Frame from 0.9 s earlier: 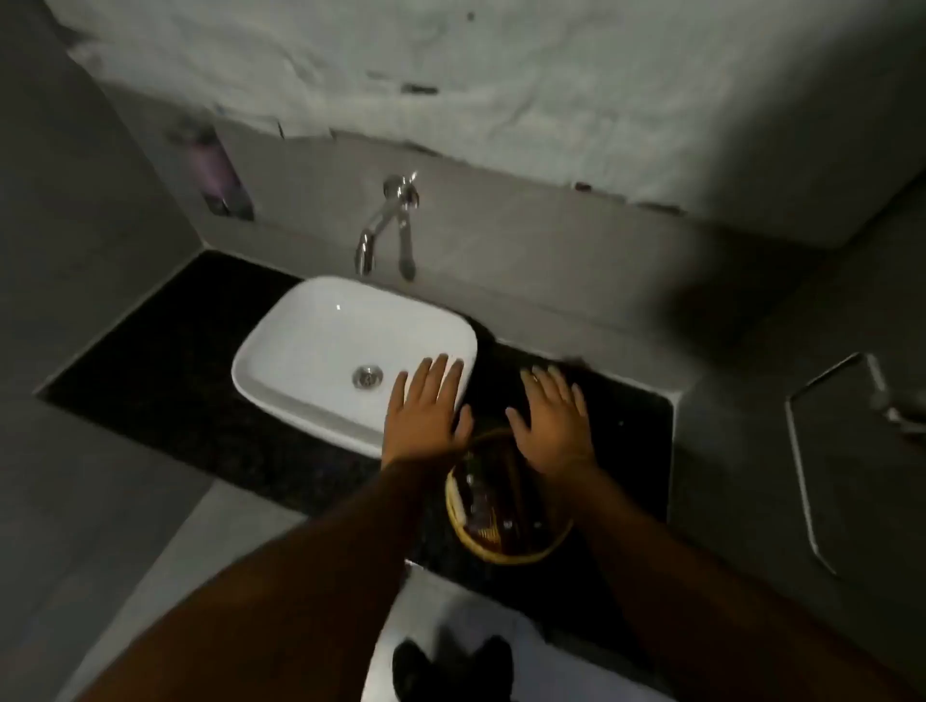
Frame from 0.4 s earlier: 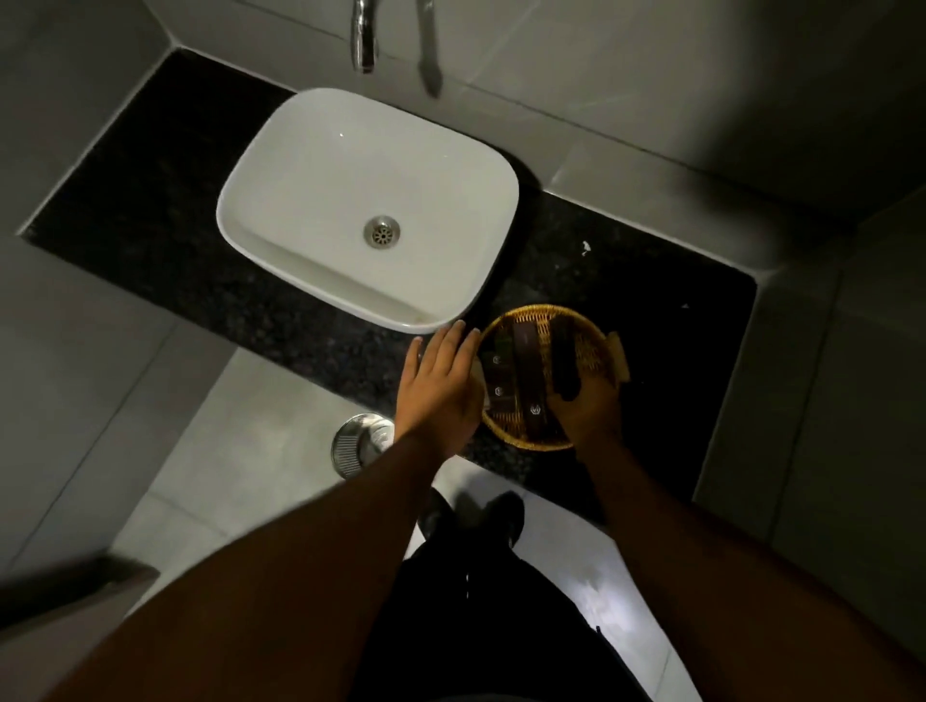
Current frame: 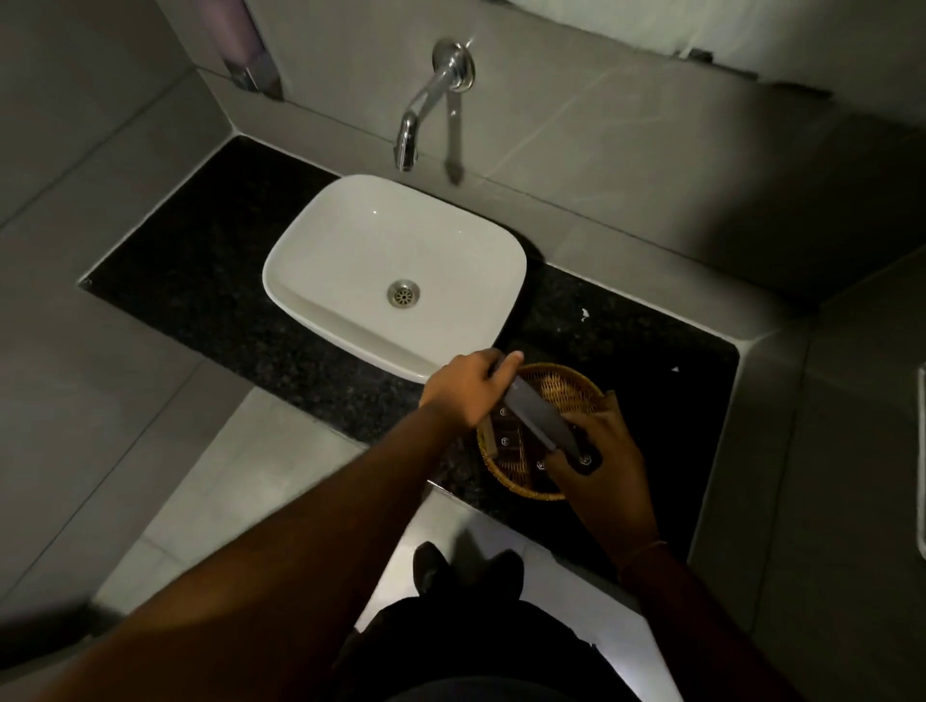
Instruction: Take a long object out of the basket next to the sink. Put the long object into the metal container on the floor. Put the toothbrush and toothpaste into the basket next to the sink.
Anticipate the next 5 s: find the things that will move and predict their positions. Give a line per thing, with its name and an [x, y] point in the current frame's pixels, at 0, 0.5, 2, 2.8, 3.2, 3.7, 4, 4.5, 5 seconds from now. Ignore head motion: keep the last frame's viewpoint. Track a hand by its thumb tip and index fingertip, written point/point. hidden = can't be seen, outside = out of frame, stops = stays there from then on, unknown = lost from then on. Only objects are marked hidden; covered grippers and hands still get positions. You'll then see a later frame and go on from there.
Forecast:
long dark cardboard box: [538, 412] [526, 412] [546, 401] [384, 313] [265, 523] hidden hidden hidden hidden
white toothbrush: hidden hidden hidden [539, 438] [501, 477] [491, 495] [504, 473] [558, 420] [564, 425]
small toothpaste tube: hidden hidden hidden [562, 465] [526, 506] [516, 515] [545, 488] [617, 422] [604, 441]
left hand: [520, 353]/[507, 386] [476, 331]/[474, 385] [542, 397]/[549, 371] [351, 307]/[349, 283] [253, 550]/[237, 545] [385, 500]/[398, 491] [480, 444]/[498, 435] [533, 434]/[539, 449] [558, 438]/[565, 442]
right hand: [548, 454]/[557, 426] [537, 440]/[537, 418] [569, 402]/[545, 411] [551, 463]/[545, 482] [517, 500]/[517, 522] [508, 501]/[505, 521] [539, 461]/[538, 469] [627, 399]/[592, 422] [614, 433]/[589, 433]

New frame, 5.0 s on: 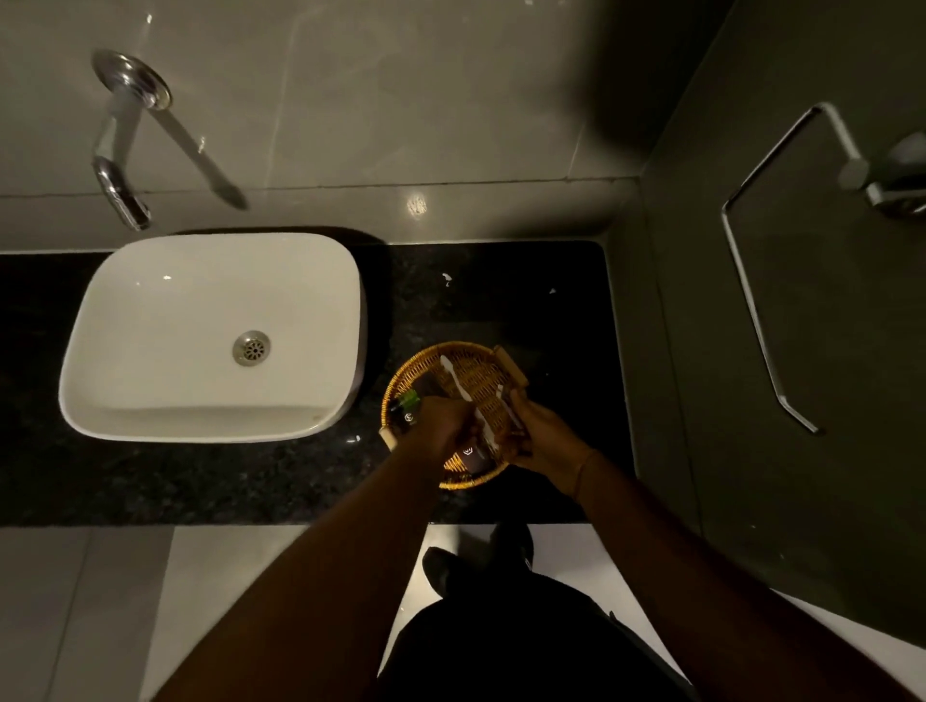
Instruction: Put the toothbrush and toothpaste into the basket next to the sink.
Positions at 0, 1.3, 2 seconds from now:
small toothpaste tube: [506, 402] [498, 394] [485, 393]
left hand: [469, 418]/[477, 418] [474, 389]/[469, 372] [463, 404]/[448, 372]
right hand: [511, 392]/[492, 400] [503, 397]/[498, 402] [498, 402]/[492, 425]

